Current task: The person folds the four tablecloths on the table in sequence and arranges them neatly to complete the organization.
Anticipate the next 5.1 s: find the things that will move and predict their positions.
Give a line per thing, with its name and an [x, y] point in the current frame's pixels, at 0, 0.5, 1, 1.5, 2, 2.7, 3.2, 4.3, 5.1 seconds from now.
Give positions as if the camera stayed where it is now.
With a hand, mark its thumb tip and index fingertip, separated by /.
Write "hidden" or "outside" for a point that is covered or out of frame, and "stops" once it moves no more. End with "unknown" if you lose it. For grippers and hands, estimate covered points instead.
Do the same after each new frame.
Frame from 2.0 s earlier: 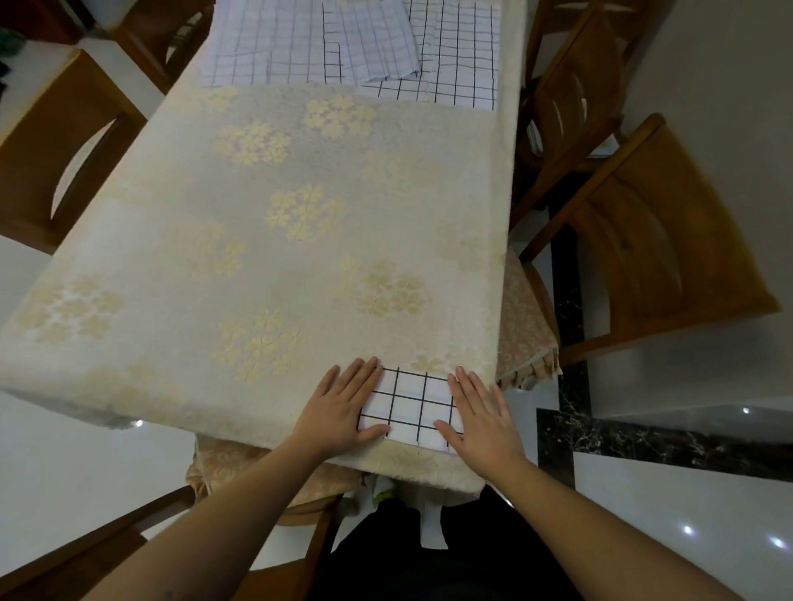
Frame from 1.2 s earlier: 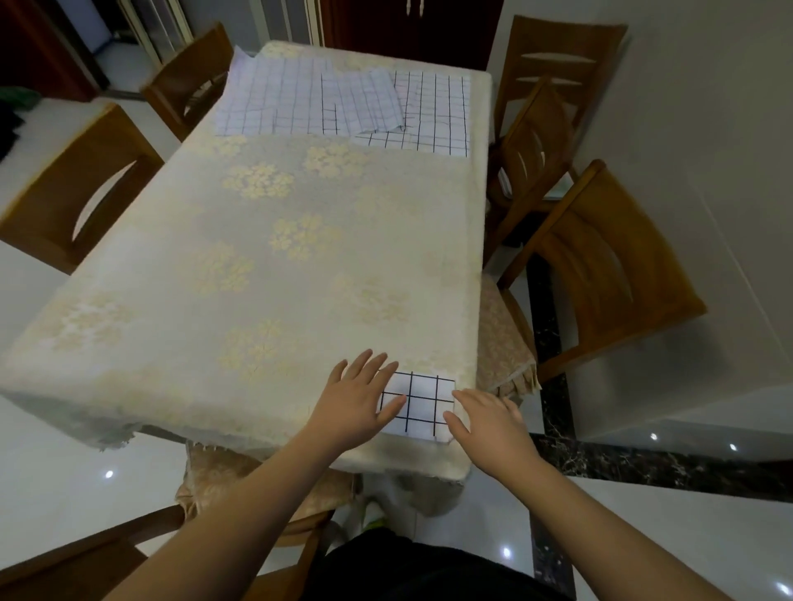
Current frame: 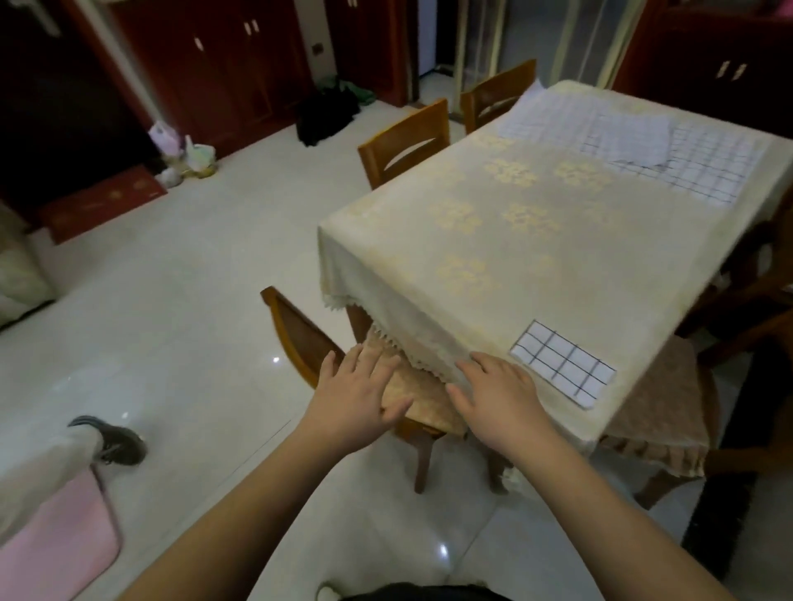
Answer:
left hand: [413, 393]/[400, 351] [193, 416]/[207, 374] [113, 375]/[121, 346] [123, 291]/[113, 272] [85, 234]/[88, 224] [115, 114]/[134, 117] [195, 54]/[203, 50] [299, 36]/[310, 36] [390, 22]/[401, 19]
right hand: [448, 380]/[453, 358] [252, 386]/[270, 359] [157, 361]/[177, 332] [145, 277]/[158, 256] [113, 225]/[128, 212] [151, 128]/[175, 141] [214, 67]/[229, 65] [307, 40]/[321, 41] [397, 25]/[409, 28]

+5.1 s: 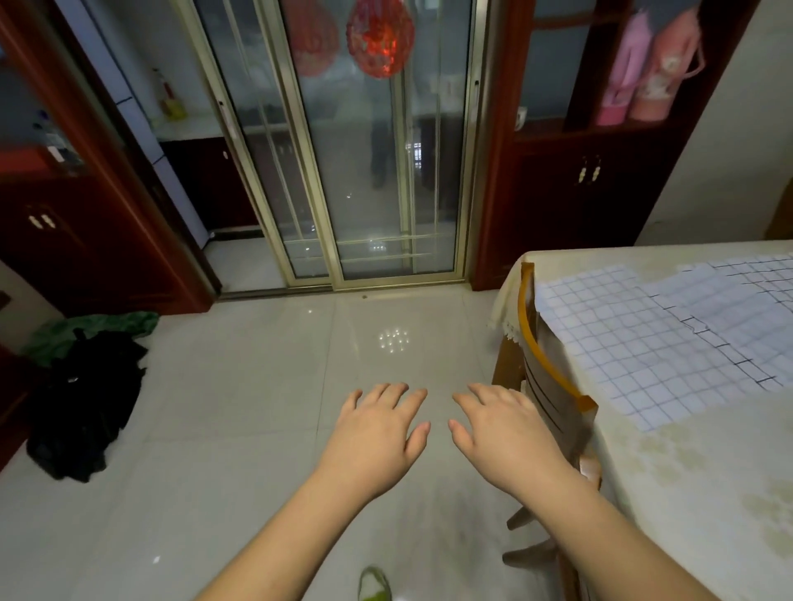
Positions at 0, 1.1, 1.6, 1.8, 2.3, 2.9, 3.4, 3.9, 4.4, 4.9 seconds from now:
left hand: [427, 417]/[424, 379] [396, 251]/[403, 238] [421, 204]/[425, 197] [432, 196]/[438, 189] [446, 157]/[456, 163] [500, 153]/[512, 162] [568, 154]/[586, 162] [603, 166]/[624, 182] [610, 201]/[624, 212] [603, 251]/[611, 265]
right hand: [448, 413]/[451, 385] [406, 253]/[414, 243] [433, 205]/[439, 198] [441, 200]/[448, 195] [456, 172]/[465, 165] [507, 165]/[522, 163] [567, 171]/[581, 180] [605, 184]/[627, 189] [598, 210]/[615, 220] [586, 259]/[600, 272]

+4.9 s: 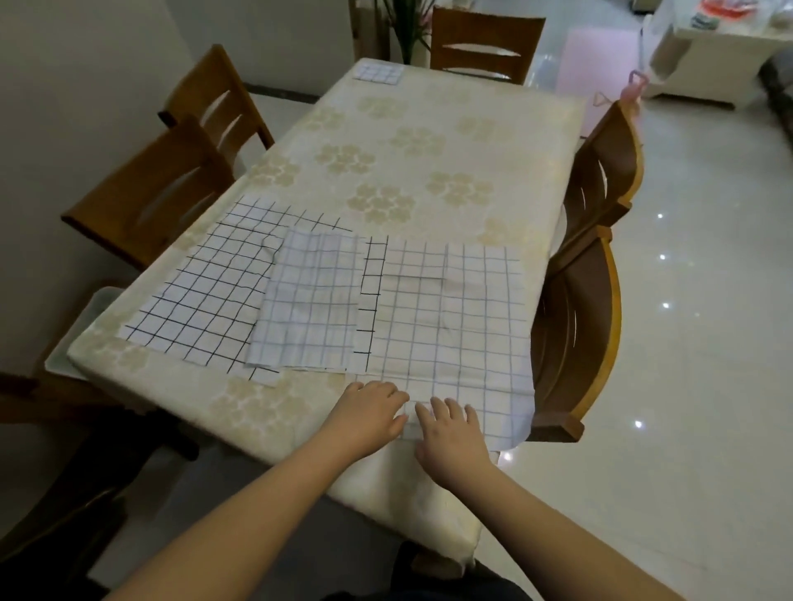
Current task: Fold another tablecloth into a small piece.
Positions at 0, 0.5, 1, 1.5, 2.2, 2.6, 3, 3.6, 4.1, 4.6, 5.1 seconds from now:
white checked tablecloth: [449, 335] [446, 343] [433, 371] [431, 375] [427, 352] [374, 327] [330, 371] [341, 393] [358, 391] [362, 390] [365, 387]
left hand: [405, 410]/[405, 389] [389, 435]/[399, 395] [344, 442]/[372, 420] [318, 420]/[333, 418] [338, 336]/[348, 333] [265, 337]/[280, 324] [229, 337]/[220, 341] [263, 318]/[264, 328] [301, 314]/[300, 325] [305, 320]/[298, 325] [329, 356]/[336, 334]
right hand: [419, 432]/[419, 397] [426, 447]/[432, 407] [397, 495]/[409, 437] [404, 502]/[410, 476] [426, 448]/[436, 420] [419, 431]/[431, 401] [409, 433]/[411, 431] [432, 400]/[428, 405] [446, 369]/[445, 373] [452, 364]/[450, 370] [443, 365]/[461, 358]

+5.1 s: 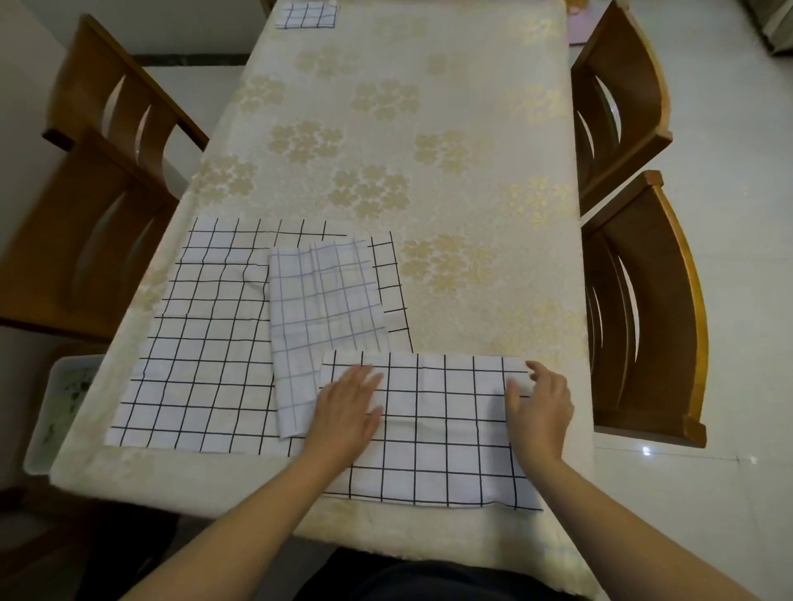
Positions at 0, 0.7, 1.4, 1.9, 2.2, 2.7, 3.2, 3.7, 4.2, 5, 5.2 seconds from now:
white checked tablecloth: [428, 429] [423, 429] [423, 429] [423, 429] [423, 429] [423, 429] [423, 429] [422, 434] [419, 437] [431, 415] [432, 413]
left hand: [377, 405]/[374, 374] [393, 455]/[379, 399] [401, 464]/[401, 421] [377, 482]/[370, 421] [373, 476]/[370, 420] [398, 465]/[388, 413] [405, 485]/[408, 456] [416, 511]/[412, 485] [387, 507]/[404, 506] [360, 423]/[368, 414] [370, 410]/[364, 401]
right hand: [510, 380]/[525, 365] [454, 433]/[467, 393] [430, 460]/[441, 422] [492, 483]/[506, 438] [494, 485]/[505, 439] [493, 484]/[506, 440] [485, 458]/[490, 424] [441, 353]/[433, 352] [421, 360]/[430, 357] [478, 364]/[481, 353] [486, 388]/[490, 365]

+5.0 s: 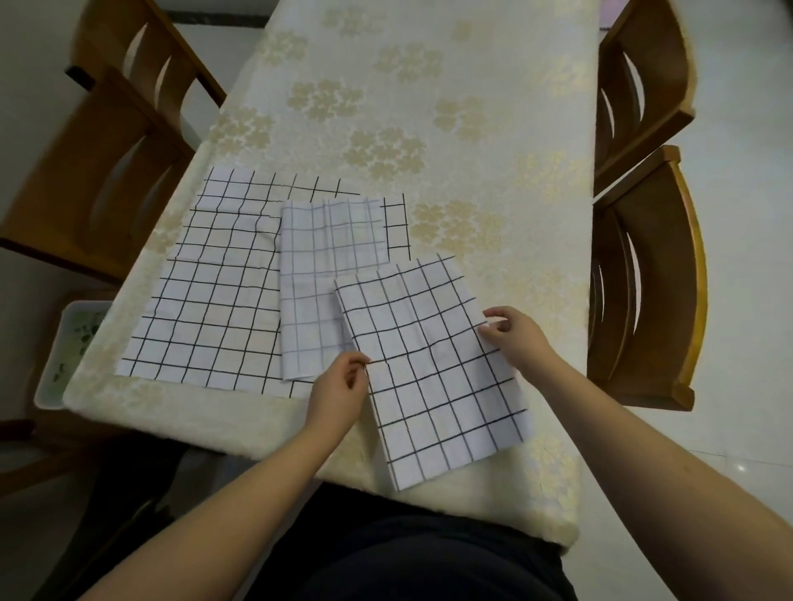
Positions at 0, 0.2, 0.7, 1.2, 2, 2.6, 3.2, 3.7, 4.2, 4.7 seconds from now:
white checked tablecloth: [430, 368] [431, 367] [429, 357] [409, 376] [388, 432] [407, 369] [407, 372] [407, 372] [407, 374] [431, 384]
left hand: [361, 369]/[369, 361] [371, 358]/[366, 350] [366, 349]/[365, 340] [340, 348]/[340, 344] [324, 359]/[324, 366] [344, 308]/[344, 295] [392, 364]/[395, 329] [357, 330]/[355, 313] [365, 308]/[361, 305] [437, 301]/[440, 301]
right hand: [479, 324]/[483, 314] [486, 347]/[491, 326] [499, 347]/[494, 338] [487, 357]/[486, 352] [479, 398]/[478, 396] [478, 321]/[481, 313] [412, 361]/[427, 331] [461, 341]/[466, 328] [456, 329]/[467, 328] [448, 339]/[454, 309]

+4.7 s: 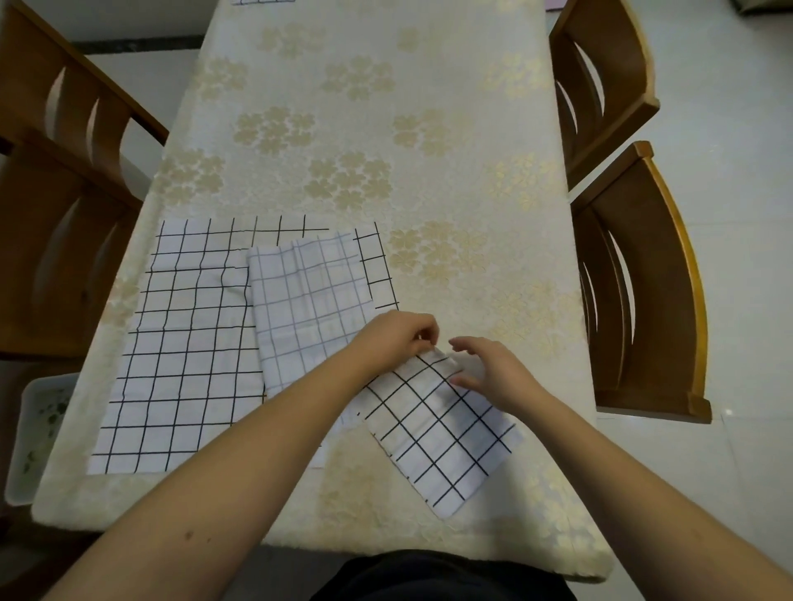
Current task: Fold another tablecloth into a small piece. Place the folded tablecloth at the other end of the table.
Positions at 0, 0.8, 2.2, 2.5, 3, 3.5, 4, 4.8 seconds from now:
white checked tablecloth: [437, 430] [456, 369] [455, 389] [447, 388] [449, 401] [456, 411] [434, 486] outside
left hand: [430, 341]/[433, 340] [410, 326]/[412, 322] [436, 387]/[426, 348] [422, 357]/[424, 335] [430, 367]/[426, 364] [403, 377]/[415, 386] [376, 477]/[379, 463] [501, 562]/[508, 556]
right hand: [447, 378]/[448, 342] [501, 332]/[500, 326] [483, 372]/[481, 345] [483, 361]/[487, 343] [490, 394]/[494, 384] [508, 384]/[501, 382] [492, 480]/[493, 457] outside

